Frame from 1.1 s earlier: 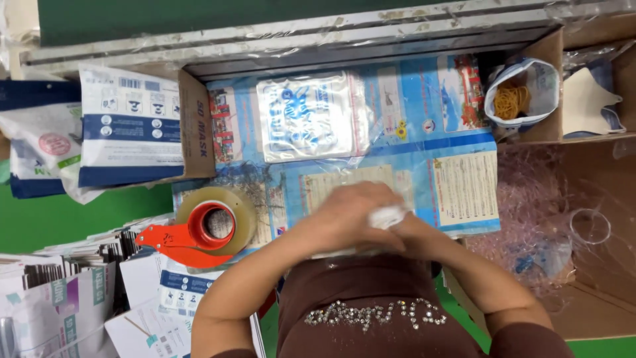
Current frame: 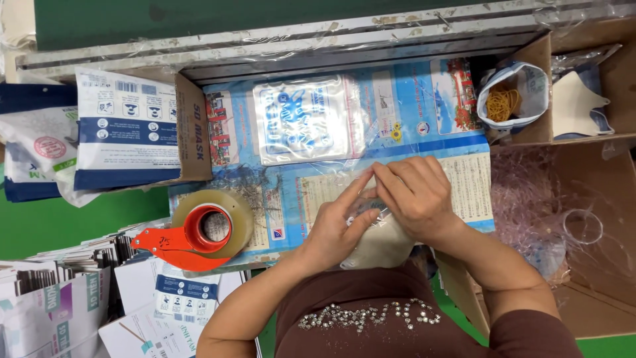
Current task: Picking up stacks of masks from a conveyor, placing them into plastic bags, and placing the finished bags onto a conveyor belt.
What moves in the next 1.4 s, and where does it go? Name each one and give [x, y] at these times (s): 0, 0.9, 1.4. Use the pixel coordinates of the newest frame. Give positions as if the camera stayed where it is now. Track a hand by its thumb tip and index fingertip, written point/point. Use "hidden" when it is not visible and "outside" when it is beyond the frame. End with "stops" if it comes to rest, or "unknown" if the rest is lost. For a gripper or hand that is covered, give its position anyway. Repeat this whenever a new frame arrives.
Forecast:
stack of cream masks in clear plastic bag: [378, 242] [389, 256] [373, 244]
left hand: [376, 214]/[370, 167] [367, 220]/[382, 201] [338, 237]/[338, 229]
right hand: [377, 179]/[378, 162] [426, 217]/[419, 201] [415, 209]/[417, 196]

